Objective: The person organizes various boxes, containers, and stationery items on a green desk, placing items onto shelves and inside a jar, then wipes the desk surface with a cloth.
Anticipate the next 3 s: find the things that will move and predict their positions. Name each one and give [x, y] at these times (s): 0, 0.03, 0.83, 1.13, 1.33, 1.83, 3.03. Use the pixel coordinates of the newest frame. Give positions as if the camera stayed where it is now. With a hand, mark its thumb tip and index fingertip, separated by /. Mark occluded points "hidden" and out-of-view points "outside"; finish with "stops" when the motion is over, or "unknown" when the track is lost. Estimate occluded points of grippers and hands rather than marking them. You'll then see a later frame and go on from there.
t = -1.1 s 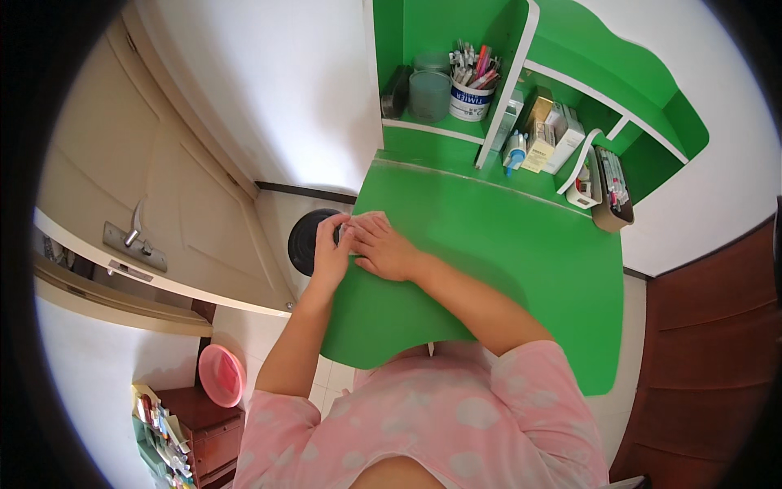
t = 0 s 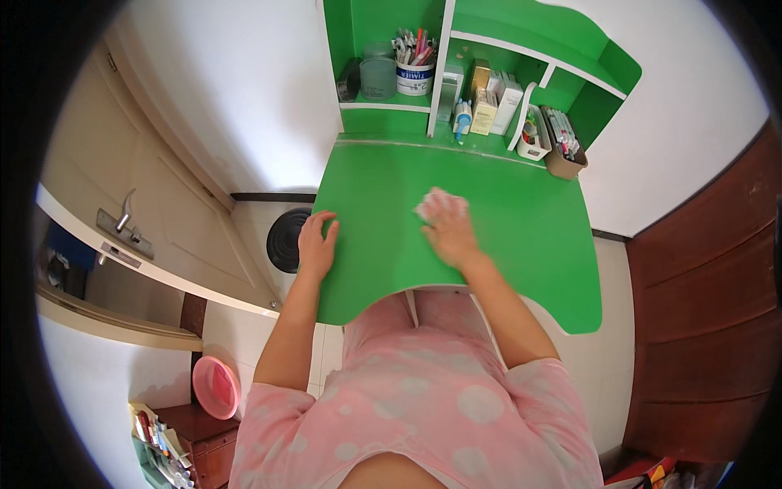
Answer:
pink and white cloth: [439, 205] [422, 206] [573, 261] [529, 211] [462, 187] [341, 201] [461, 250]
left hand: [334, 224]/[329, 216] [334, 224]/[330, 215] [340, 220]/[336, 214] [333, 222]/[330, 218] [337, 232]/[334, 227] [321, 243]/[317, 233] [316, 303]/[321, 299]
right hand: [423, 231]/[425, 205] [410, 232]/[409, 206] [558, 275]/[569, 256] [517, 228]/[528, 206] [450, 208]/[453, 182] [341, 226]/[329, 198] [452, 281]/[444, 255]

